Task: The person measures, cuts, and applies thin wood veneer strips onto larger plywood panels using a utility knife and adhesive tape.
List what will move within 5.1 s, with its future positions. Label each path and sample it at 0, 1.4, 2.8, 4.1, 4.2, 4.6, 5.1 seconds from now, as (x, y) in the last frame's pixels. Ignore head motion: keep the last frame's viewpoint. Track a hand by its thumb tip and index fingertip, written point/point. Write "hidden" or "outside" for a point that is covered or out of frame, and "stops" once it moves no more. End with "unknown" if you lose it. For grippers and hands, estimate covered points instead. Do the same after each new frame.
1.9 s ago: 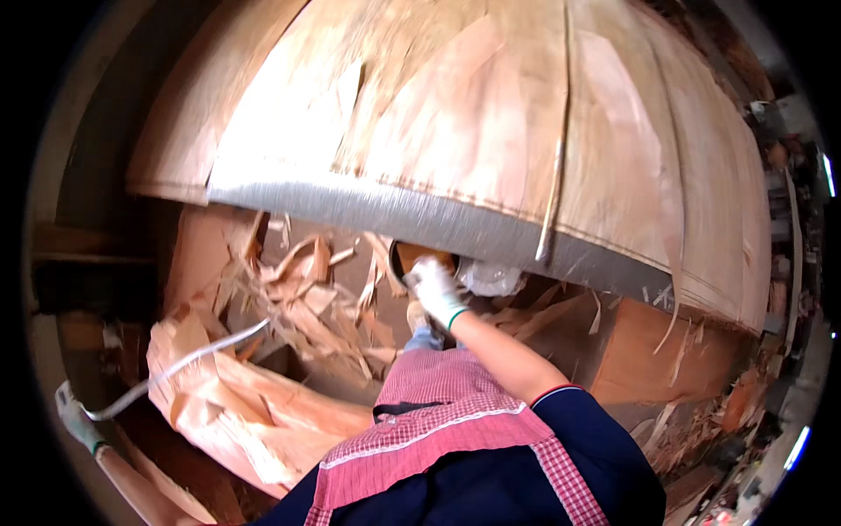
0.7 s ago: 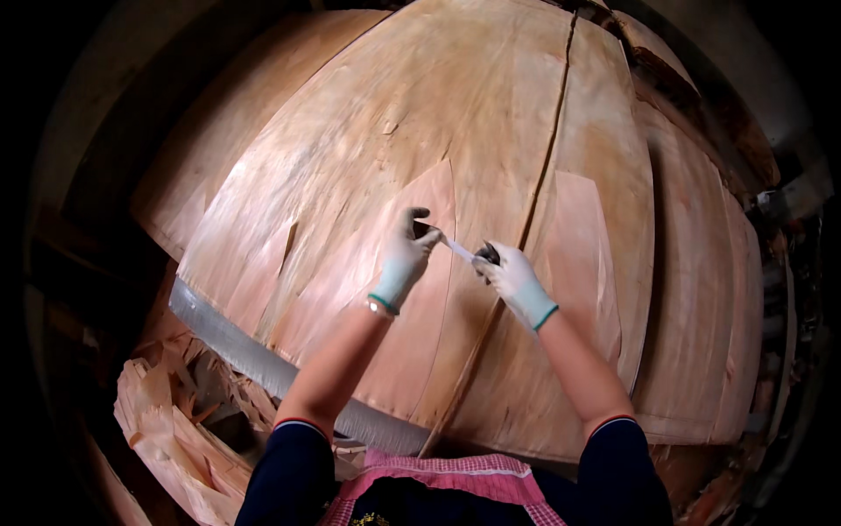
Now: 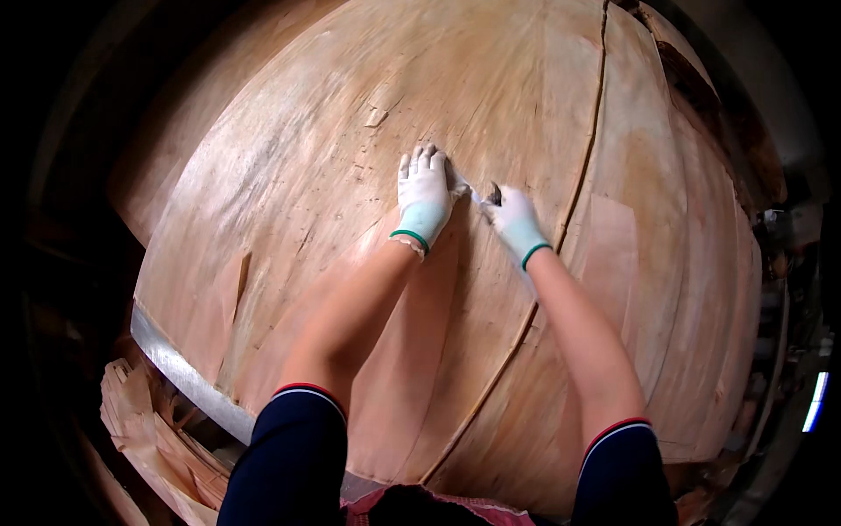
white paper tape strip: (473, 195) (393, 345) (248, 374) (329, 307) (442, 377) (350, 282) (445, 406)
dark utility knife: (495, 195) hidden (317, 412) (354, 305) (374, 277) (361, 279) (473, 301)
left hand: (460, 188)/(442, 155) (261, 260)/(267, 234) (192, 327)/(185, 318) (314, 320)/(307, 288) (317, 316)/(311, 285) (335, 284)/(335, 261) (425, 318)/(443, 296)
right hand: (492, 199)/(496, 200) (286, 226)/(304, 218) (304, 411)/(310, 414) (335, 311)/(340, 312) (366, 290)/(373, 286) (347, 284)/(364, 287) (454, 306)/(466, 311)

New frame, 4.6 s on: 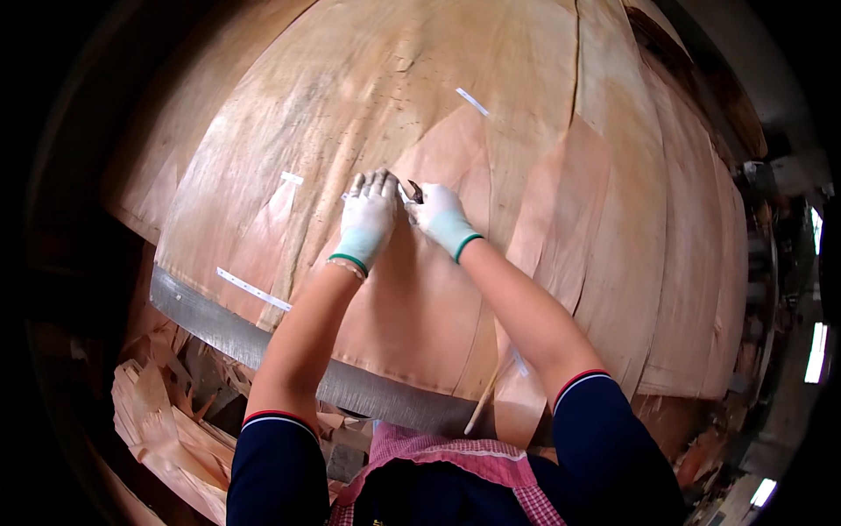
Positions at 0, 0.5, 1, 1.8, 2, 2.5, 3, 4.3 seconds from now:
white paper tape strip: (405, 196) (496, 308) (493, 304) (701, 369) (651, 373) (575, 386) (566, 376) (601, 490)
dark utility knife: (415, 192) (510, 210) (516, 210) (746, 372) (605, 352) (483, 358) hidden outside
pink veneer offcut strip: (559, 243) (559, 243) (559, 243) (624, 309) (636, 296) (608, 335) (608, 335) (594, 359)
left hand: (392, 197)/(390, 178) (475, 220)/(488, 202) (468, 226)/(471, 201) (490, 346)/(497, 321) (447, 371)/(446, 341) (467, 381)/(473, 357) (478, 335)/(487, 309) (576, 343)/(571, 344)
right hand: (403, 197)/(417, 201) (495, 214)/(504, 221) (503, 217)/(504, 221) (763, 367)/(761, 353) (600, 357)/(598, 343) (481, 365)/(487, 361) (491, 315)/(500, 313) outside

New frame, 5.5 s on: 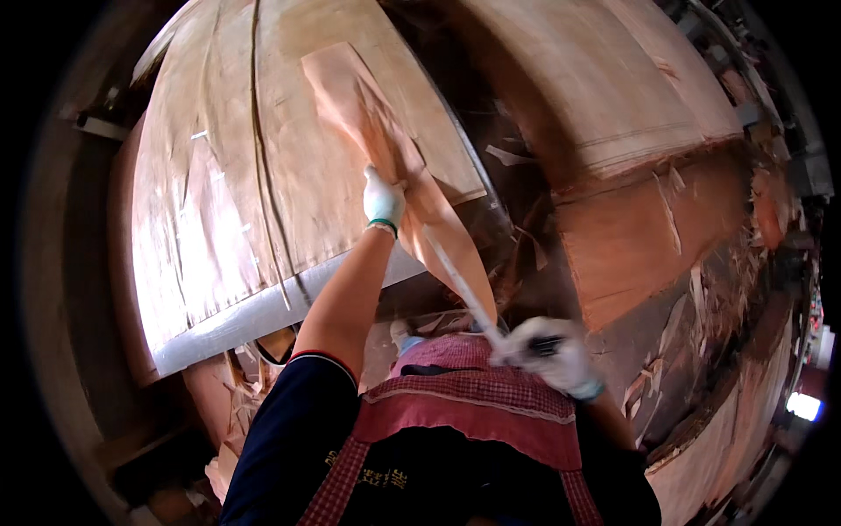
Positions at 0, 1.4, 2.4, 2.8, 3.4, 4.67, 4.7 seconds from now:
dark utility knife: (541, 346) hidden outside outside outside outside outside
pink veneer offcut strip: (397, 171) (610, 24) outside outside outside outside outside
left hand: (402, 183)/(374, 167) (590, 41)/(582, 30) outside outside outside outside outside
right hand: (524, 370)/(513, 355) (643, 268)/(636, 270) outside outside outside outside outside

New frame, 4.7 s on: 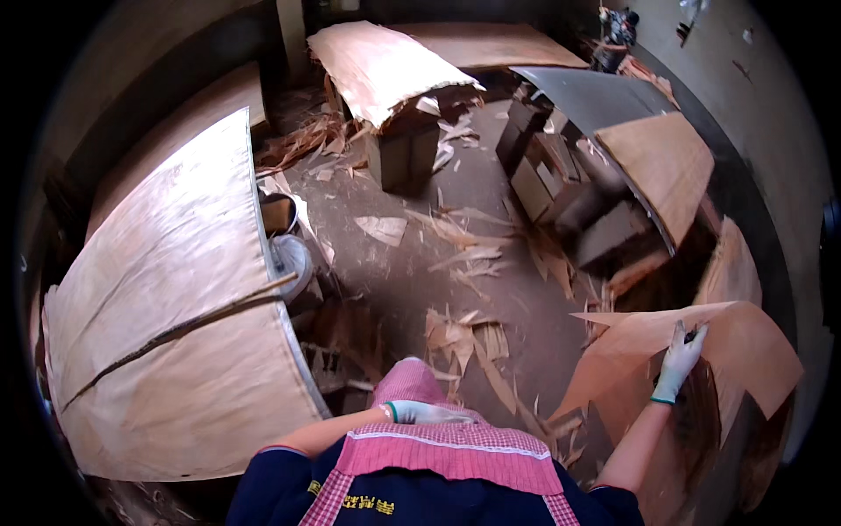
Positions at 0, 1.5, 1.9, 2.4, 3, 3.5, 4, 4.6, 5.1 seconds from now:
dark utility knife: (687, 334) hidden hidden (261, 162) (218, 273) (216, 200) (219, 215) (204, 77) (224, 40)
pink veneer offcut strip: (683, 345) (402, 70) hidden hidden hidden hidden hidden hidden hidden
large patched veneer sheet: (171, 322) (171, 322) (171, 322) (165, 336) (147, 305) (143, 291) (139, 256) (146, 205) (145, 156)
long bamboo stick: (171, 333) (179, 183) (153, 200) (104, 221) (104, 221) (206, 184) (219, 151) hidden hidden
left hand: (463, 427)/(478, 420) (262, 269)/(270, 270) (286, 298)/(293, 302) (346, 449)/(370, 457) (250, 274)/(244, 283) (265, 254)/(271, 246) (270, 228)/(283, 235) (239, 137)/(239, 137) (215, 127)/(216, 135)
right hand: (685, 320)/(705, 318) (405, 86)/(400, 83) (349, 90)/(346, 92) (262, 164)/(264, 169) (208, 298)/(210, 302) (218, 208)/(220, 211) (216, 219)/(224, 227) (201, 83)/(202, 89) (211, 45)/(215, 46)

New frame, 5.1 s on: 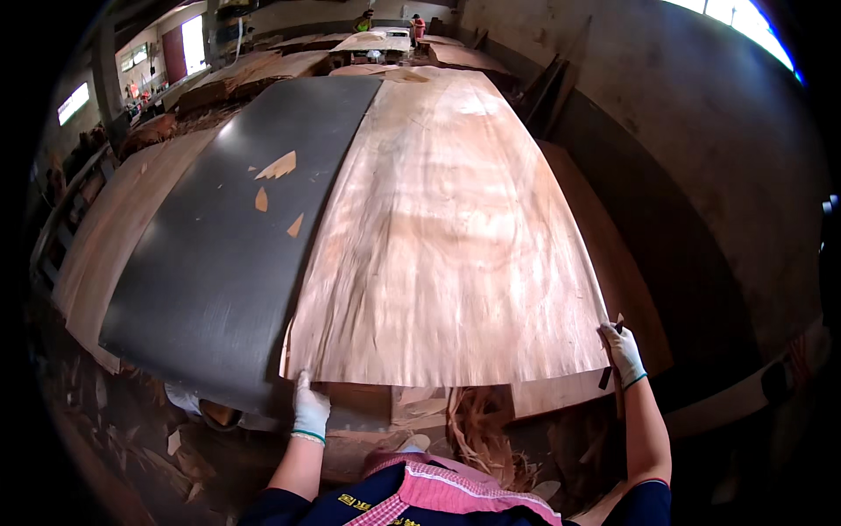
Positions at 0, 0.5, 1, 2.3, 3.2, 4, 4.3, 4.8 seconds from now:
dark utility knife: (611, 358) (625, 332) (636, 328) (632, 344) (618, 355) (607, 366) (604, 368) (619, 368)
large patched veneer sheet: (440, 224) (465, 257) (506, 276) (521, 296) (511, 331) (522, 376) (524, 380) (525, 354)
left hand: (297, 367)/(313, 365) (351, 354)/(347, 350) (423, 351)/(414, 348) (491, 384)/(481, 385) (476, 404)/(475, 406) (470, 410)/(469, 411) (461, 414)/(462, 414) (530, 398)/(520, 391)
right hand: (604, 325)/(600, 336) (616, 329)/(614, 334) (629, 328)/(629, 330) (632, 346)/(633, 341) (615, 355)/(619, 352) (605, 367)/(609, 367) (603, 370)/(606, 369) (604, 393)/(608, 388)

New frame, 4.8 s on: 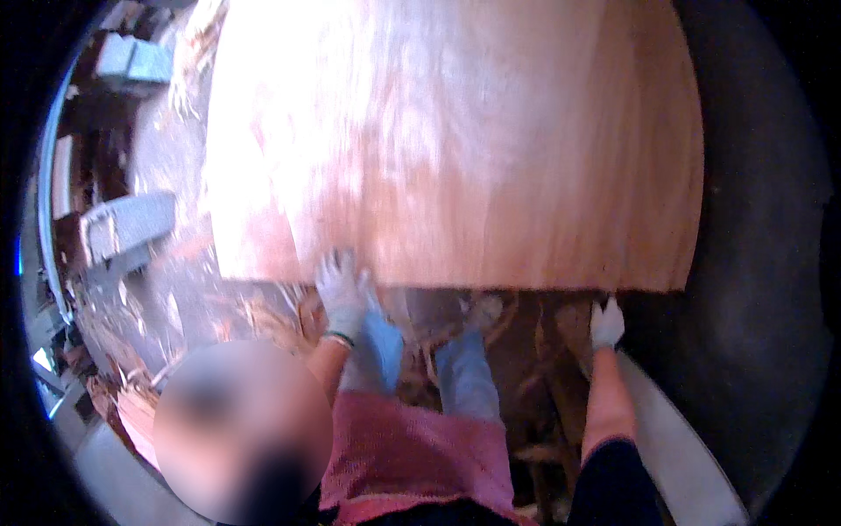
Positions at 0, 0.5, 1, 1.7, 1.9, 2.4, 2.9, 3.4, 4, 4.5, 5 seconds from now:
dark utility knife: (654, 269) (683, 292) (707, 314) (726, 367) (750, 335) (644, 310) (279, 266) (117, 253) (159, 298) (115, 174) (193, 246)
large patched veneer sheet: (453, 138) (457, 4) stops
long bamboo stick: (637, 316) (665, 316) (721, 138) (746, 77) hidden outside (157, 25) (66, 123) (81, 109) hidden (132, 9)
right hand: (595, 304)/(610, 296) (652, 353)/(659, 357) (706, 311)/(716, 312) (725, 366)/(733, 367) (749, 333)/(754, 335) (630, 304)/(630, 303) (246, 274)/(270, 238) (103, 258)/(119, 248) (137, 287)/(152, 278) (88, 128)/(102, 132) (161, 196)/(176, 200)

